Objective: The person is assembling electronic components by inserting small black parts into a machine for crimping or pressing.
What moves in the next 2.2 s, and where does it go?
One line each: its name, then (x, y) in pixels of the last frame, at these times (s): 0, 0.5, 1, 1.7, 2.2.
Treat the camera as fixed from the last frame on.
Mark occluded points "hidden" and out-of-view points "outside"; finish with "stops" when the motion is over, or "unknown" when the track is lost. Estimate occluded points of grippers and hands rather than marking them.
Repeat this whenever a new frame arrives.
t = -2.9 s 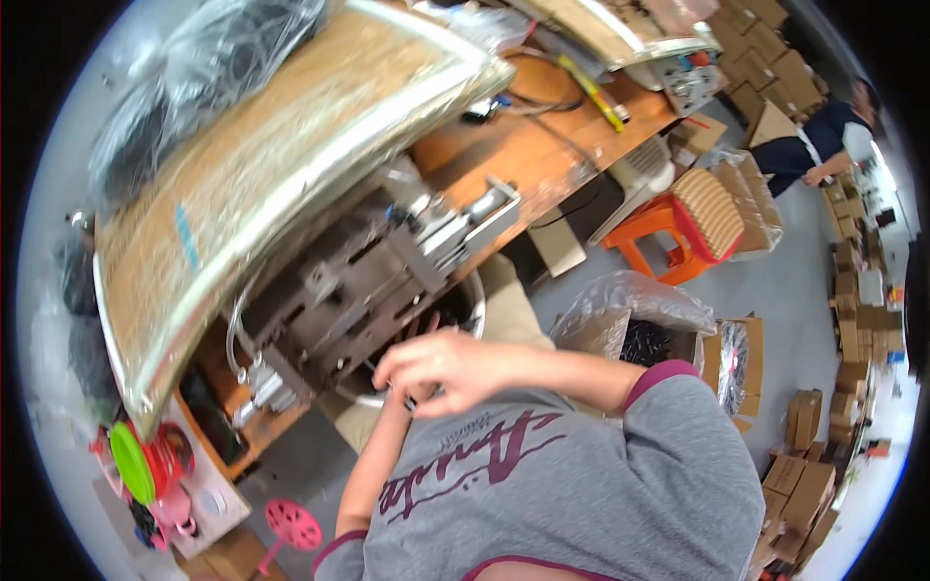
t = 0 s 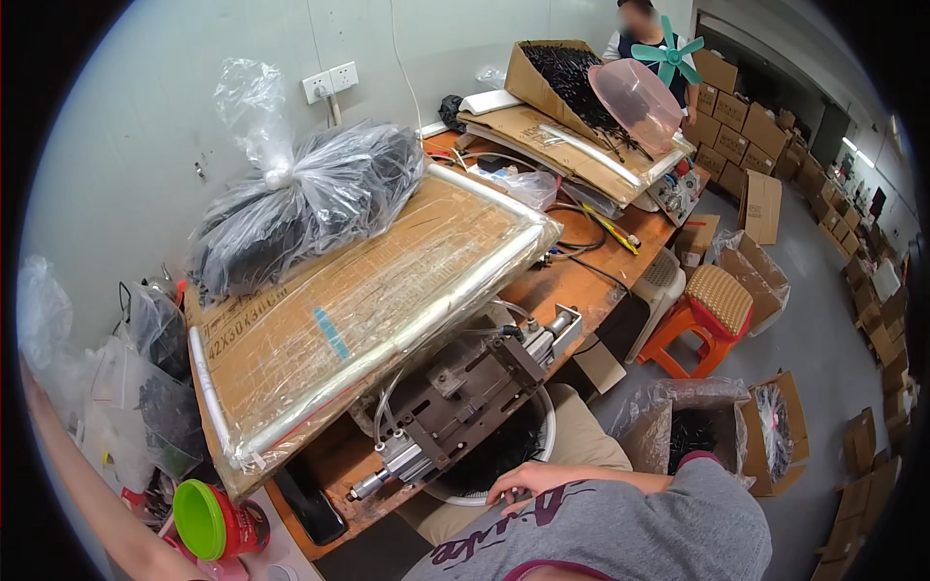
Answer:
clear empty plastic bag: hidden hidden hidden (104, 449) (124, 462)

